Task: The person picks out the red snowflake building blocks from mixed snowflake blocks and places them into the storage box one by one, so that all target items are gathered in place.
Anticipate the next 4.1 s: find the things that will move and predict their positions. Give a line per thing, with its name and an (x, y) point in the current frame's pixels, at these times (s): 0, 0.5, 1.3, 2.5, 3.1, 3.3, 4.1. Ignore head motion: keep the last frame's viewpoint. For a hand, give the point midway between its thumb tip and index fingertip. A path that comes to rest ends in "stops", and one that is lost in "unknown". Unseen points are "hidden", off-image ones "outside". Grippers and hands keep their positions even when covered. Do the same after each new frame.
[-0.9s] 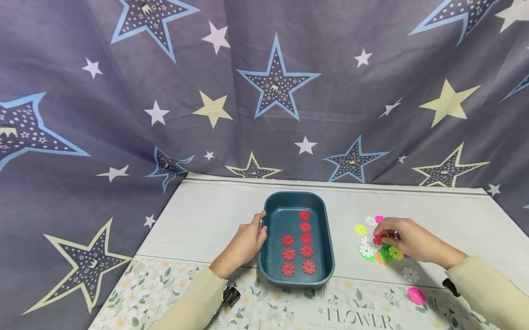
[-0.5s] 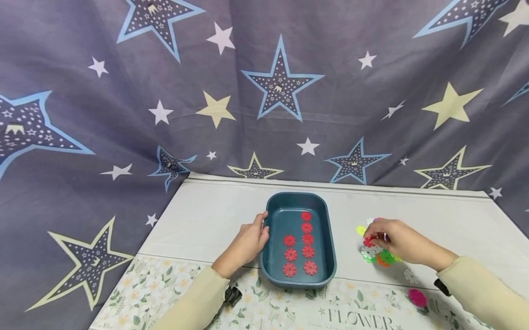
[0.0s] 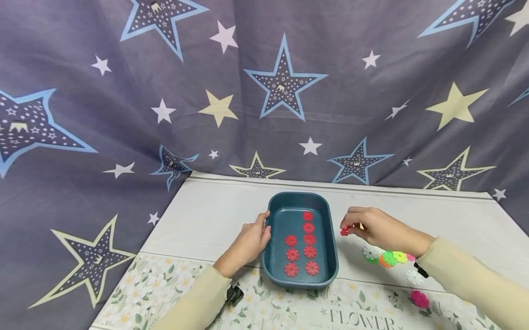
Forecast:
red snowflake block: (345, 231) (306, 225) (294, 230) stops
red snowflake block: hidden hidden hidden (408, 233) (394, 226) (386, 225) (319, 216)
right hand: (339, 231) (301, 222) (289, 219) (398, 235) (388, 227) (381, 227) (312, 215)

